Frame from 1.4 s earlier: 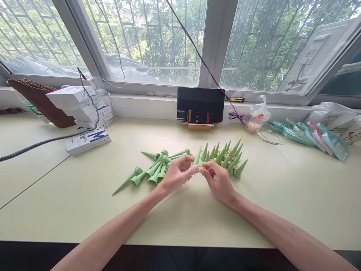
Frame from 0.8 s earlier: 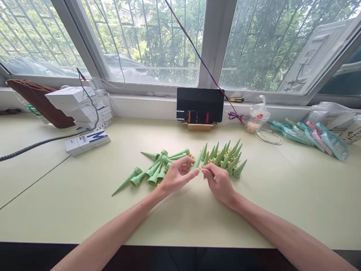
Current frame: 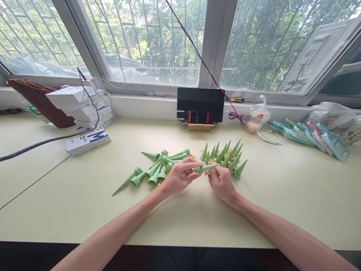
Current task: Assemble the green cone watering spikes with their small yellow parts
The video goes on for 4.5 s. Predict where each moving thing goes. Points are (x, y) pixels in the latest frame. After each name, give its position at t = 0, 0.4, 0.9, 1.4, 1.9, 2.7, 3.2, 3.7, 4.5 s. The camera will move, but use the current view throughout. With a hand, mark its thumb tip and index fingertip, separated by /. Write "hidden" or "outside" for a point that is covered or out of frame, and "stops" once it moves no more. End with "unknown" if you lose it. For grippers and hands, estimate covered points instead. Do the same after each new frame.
green cone watering spike: (205, 168) (203, 168) (202, 160) (199, 159) (199, 161) (201, 165) (202, 164) (200, 161) (198, 160)
small yellow valve: (207, 172) (206, 172) (203, 166) (202, 164) (201, 166) (202, 170) (202, 170) (202, 167) (199, 168)
left hand: (201, 174)/(207, 166) (201, 174)/(206, 167) (201, 170)/(202, 163) (200, 166)/(199, 164) (200, 168)/(198, 166) (200, 170)/(205, 163) (198, 170)/(203, 162) (199, 168)/(200, 161) (198, 166)/(197, 161)
right hand: (209, 165)/(211, 178) (209, 164)/(209, 177) (205, 166)/(204, 168) (204, 167)/(202, 170) (204, 169)/(203, 174) (205, 169)/(206, 178) (204, 169)/(204, 177) (204, 167)/(202, 173) (199, 173)/(200, 170)

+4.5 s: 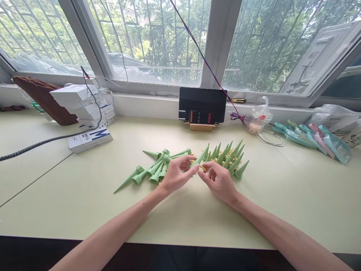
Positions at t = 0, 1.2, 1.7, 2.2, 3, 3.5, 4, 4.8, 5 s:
right hand: (200, 173)/(201, 170) (202, 172)/(201, 172) (206, 170)/(204, 176) (207, 167)/(209, 177) (209, 166)/(206, 172) (207, 168)/(203, 169) (209, 166)/(204, 166) (208, 166)/(208, 177) (209, 164)/(208, 177)

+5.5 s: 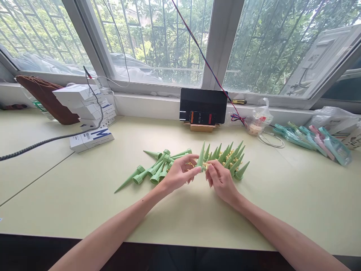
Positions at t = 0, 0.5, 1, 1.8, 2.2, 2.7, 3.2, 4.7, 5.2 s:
right hand: (209, 166)/(205, 169) (206, 170)/(206, 166) (206, 171)/(205, 169) (206, 172)/(206, 173) (207, 170)/(209, 175) (208, 166)/(210, 176) (206, 168)/(206, 167) (209, 168)/(205, 168) (208, 168)/(206, 173)

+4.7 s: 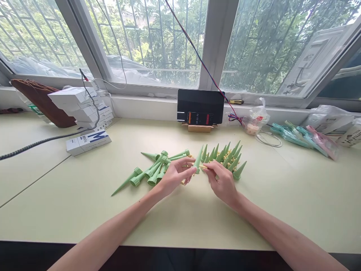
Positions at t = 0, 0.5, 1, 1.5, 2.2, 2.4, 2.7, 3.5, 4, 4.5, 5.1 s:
right hand: (207, 169)/(202, 169) (205, 169)/(204, 174) (206, 167)/(205, 174) (204, 170)/(202, 167) (205, 170)/(201, 172) (205, 171)/(201, 173) (205, 170)/(202, 174) (202, 169)/(207, 176) (204, 166)/(210, 176) (203, 169)/(204, 171) (204, 170)/(199, 166)

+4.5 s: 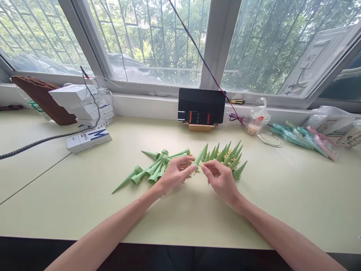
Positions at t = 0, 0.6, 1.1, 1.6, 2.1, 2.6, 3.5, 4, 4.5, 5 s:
right hand: (203, 168)/(204, 170) (205, 169)/(200, 165) (205, 169)/(199, 167) (205, 170)/(201, 171) (203, 168)/(203, 173) (203, 168)/(204, 173) (203, 167)/(209, 177) (203, 166)/(209, 177) (203, 168)/(202, 173) (204, 168)/(205, 177)

